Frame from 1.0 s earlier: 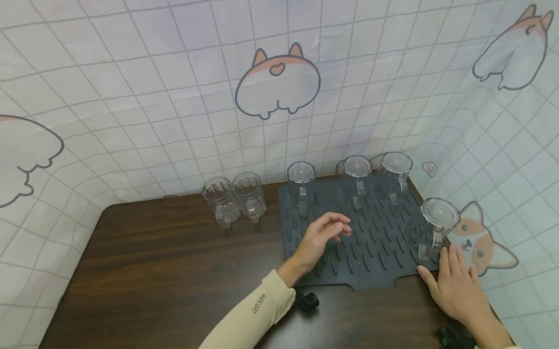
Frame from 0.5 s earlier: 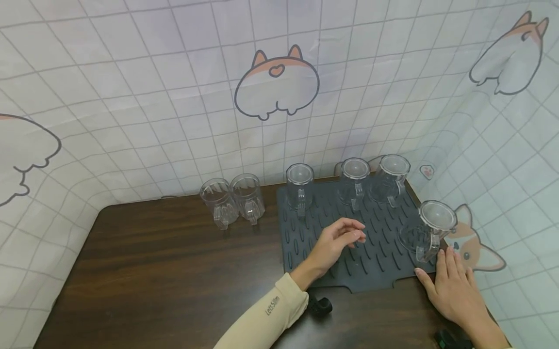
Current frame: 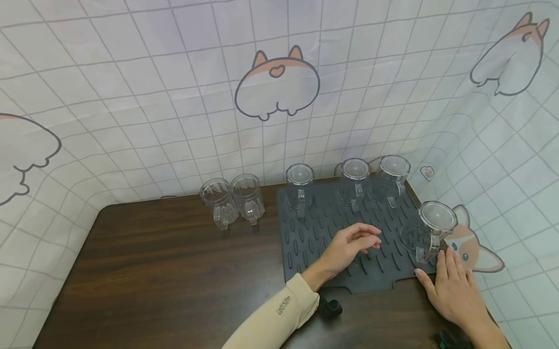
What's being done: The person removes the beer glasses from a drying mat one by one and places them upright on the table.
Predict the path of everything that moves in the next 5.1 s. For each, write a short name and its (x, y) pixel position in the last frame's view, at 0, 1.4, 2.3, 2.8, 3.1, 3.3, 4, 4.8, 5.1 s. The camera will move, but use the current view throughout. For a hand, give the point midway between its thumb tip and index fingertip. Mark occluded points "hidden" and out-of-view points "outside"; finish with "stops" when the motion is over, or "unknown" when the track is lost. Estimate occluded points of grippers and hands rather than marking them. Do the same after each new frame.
clear beer glass with handle: (427, 230) (427, 230) (427, 230) (427, 230) (427, 230) (426, 230) (416, 231) (407, 227) (398, 225)
left hand: (372, 234) (409, 250) (414, 255) (421, 251) (426, 251) (426, 253) (415, 252) (399, 248) (392, 247)

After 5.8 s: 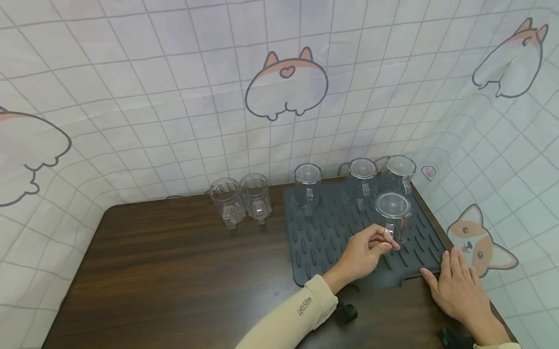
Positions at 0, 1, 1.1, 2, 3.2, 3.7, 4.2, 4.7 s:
clear beer glass with handle: (392, 218) (370, 216) (369, 217) (358, 218) (359, 219) (347, 220) (345, 222) (340, 224)
left hand: (387, 241) (365, 239) (364, 239) (354, 241) (344, 245) (334, 244) (334, 247) (335, 250)
right hand: (428, 255) (431, 254) (430, 253) (417, 241) (399, 228) (394, 225) (386, 222) (379, 220)

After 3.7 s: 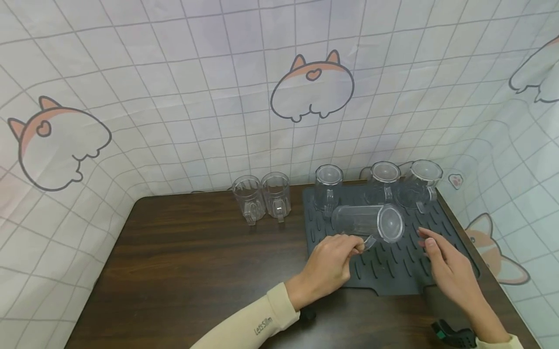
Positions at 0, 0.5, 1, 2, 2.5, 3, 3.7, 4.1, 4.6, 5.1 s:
clear beer glass with handle: (369, 223) (366, 225) (361, 226) (343, 232) (342, 235) (340, 238) (334, 239) (334, 234) (339, 224) (341, 217)
left hand: (354, 246) (354, 248) (356, 252) (347, 256) (347, 259) (346, 263) (338, 265) (339, 257) (309, 237) (288, 228)
right hand: (417, 231) (409, 227) (402, 224) (373, 223) (364, 226) (359, 228) (355, 228) (355, 225) (360, 218) (363, 212)

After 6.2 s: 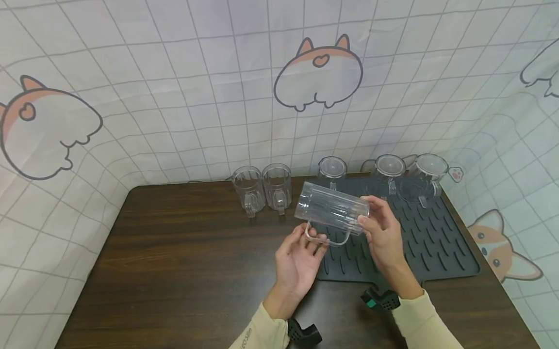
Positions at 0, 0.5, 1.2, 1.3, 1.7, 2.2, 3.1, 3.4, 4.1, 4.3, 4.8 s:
clear beer glass with handle: (332, 208) (329, 211) (328, 211) (328, 211) (326, 211) (320, 209) (296, 203) (288, 199) (265, 195) (255, 193) (227, 190)
left hand: (302, 226) (304, 227) (302, 225) (302, 224) (300, 224) (294, 225) (285, 227) (279, 225) (261, 222) (252, 220) (227, 215)
right hand: (356, 207) (353, 209) (353, 209) (352, 210) (350, 209) (367, 200) (401, 204) (411, 208) (426, 221) (427, 226) (430, 240)

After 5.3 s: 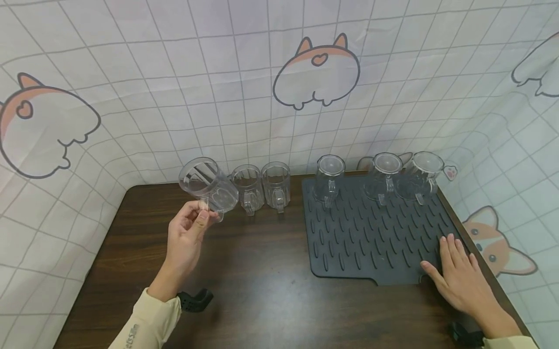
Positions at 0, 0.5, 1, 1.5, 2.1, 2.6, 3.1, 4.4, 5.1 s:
clear beer glass with handle: (210, 187) (203, 191) (205, 191) (210, 191) (216, 189) (218, 188) (220, 187) (222, 187) (225, 189)
left hand: (211, 210) (205, 211) (208, 209) (212, 206) (217, 203) (219, 202) (221, 201) (222, 199) (212, 197)

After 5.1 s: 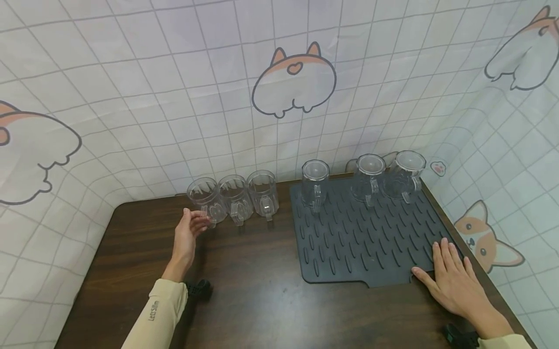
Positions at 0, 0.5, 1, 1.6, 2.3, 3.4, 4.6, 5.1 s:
left hand: (199, 210) (188, 207) (184, 201) (187, 192) (225, 171) (313, 160) (376, 187) (391, 189)

